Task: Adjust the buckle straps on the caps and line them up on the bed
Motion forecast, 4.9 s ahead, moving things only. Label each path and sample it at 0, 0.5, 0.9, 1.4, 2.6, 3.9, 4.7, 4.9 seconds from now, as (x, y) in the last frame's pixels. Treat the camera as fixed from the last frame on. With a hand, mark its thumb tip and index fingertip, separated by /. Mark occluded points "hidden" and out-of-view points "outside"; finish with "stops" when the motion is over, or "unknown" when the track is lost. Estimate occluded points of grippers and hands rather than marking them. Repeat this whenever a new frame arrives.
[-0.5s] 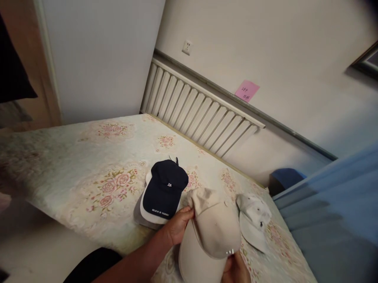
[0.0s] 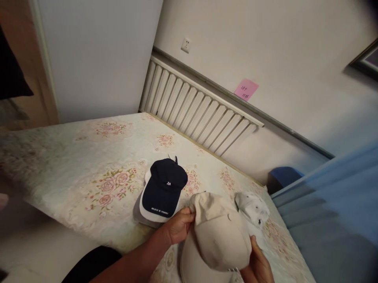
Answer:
beige cap with metal rings: (216, 235) (225, 237) (229, 241) (226, 235) (221, 271) (213, 273) (214, 270) (215, 266)
left hand: (200, 214)/(204, 210) (196, 211)/(204, 215) (201, 220)/(204, 217) (205, 220)/(205, 219) (212, 237)/(206, 235) (205, 236)/(206, 232) (206, 232)/(210, 227) (207, 230)/(209, 225)
right hand: (252, 234)/(240, 227) (255, 225)/(251, 223) (254, 218)/(254, 221) (248, 220)/(250, 221) (217, 238)/(215, 234) (209, 226)/(208, 232) (217, 227)/(218, 227) (222, 226)/(222, 232)

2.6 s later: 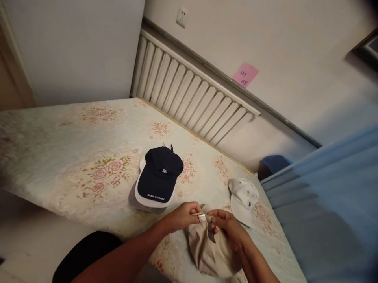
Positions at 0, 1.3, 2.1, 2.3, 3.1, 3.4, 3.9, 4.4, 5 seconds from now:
beige cap with metal rings: (214, 248) (207, 249) (208, 247) (208, 244) (207, 242) stops
left hand: (206, 219)/(200, 217) (200, 219)/(200, 215) (201, 215)/(204, 211) (201, 213)/(203, 209) stops
right hand: (211, 220)/(209, 216) (203, 209)/(203, 215) (212, 210)/(212, 210) (216, 209)/(216, 214) (216, 217)/(218, 223) (215, 216)/(216, 223) (213, 216)/(214, 222) (209, 214)/(211, 223) (206, 210)/(208, 216)

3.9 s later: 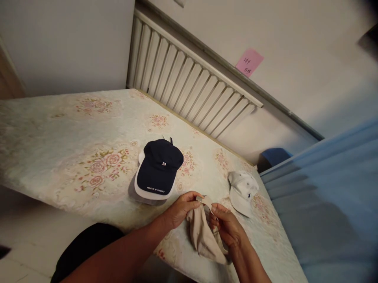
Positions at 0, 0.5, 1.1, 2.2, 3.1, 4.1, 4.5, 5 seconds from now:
beige cap with metal rings: (206, 233) (206, 233) (204, 234) (205, 236) (209, 235) (217, 237) stops
left hand: (201, 204)/(202, 199) (201, 205)/(202, 199) (201, 205)/(203, 200) (203, 207)/(205, 201) (202, 204)/(203, 203) (199, 209)/(200, 207) (202, 208)/(200, 211) (201, 215)/(201, 213)
right hand: (213, 207)/(214, 214) (209, 206)/(211, 215) (206, 203)/(208, 208) (206, 204)/(207, 212) (208, 207)/(209, 212) (228, 223)/(222, 215) (229, 226)/(223, 220) (230, 224)/(223, 220)

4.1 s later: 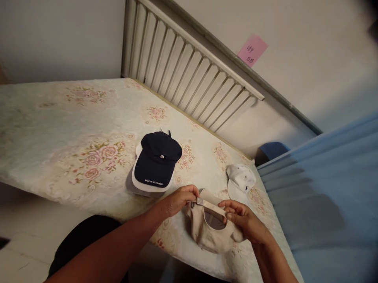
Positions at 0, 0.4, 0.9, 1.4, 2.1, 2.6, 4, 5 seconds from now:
beige cap with metal rings: (214, 227) (215, 228) (216, 229) (215, 229) (214, 229) (215, 230) (213, 237) (218, 226)
left hand: (197, 201)/(199, 199) (200, 200)/(199, 203) (199, 207)/(199, 205) (201, 209)/(199, 207) (201, 210)/(199, 208) (202, 211)/(199, 207) (198, 216)/(203, 206) (198, 219)/(203, 210)
right hand: (226, 214)/(220, 207) (226, 217)/(221, 211) (227, 215)/(221, 211) (228, 216)/(222, 213) (226, 215)/(222, 215) (226, 216)/(222, 215) (205, 213)/(203, 211) unknown

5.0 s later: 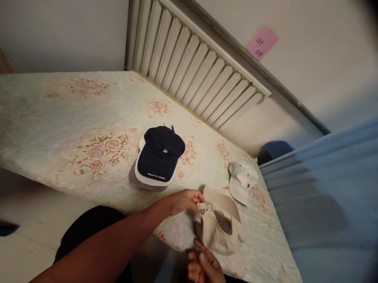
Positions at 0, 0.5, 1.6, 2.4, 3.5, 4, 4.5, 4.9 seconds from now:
beige cap with metal rings: (219, 222) (229, 211) (269, 201) (259, 260) (266, 277) outside (260, 275) (259, 271)
left hand: (200, 214)/(205, 206) (206, 222)/(218, 212) (275, 204)/(269, 194) (242, 218)/(239, 215) (237, 247)/(244, 246) (238, 251)/(246, 250) (237, 246)/(241, 243) (236, 249)/(239, 246)

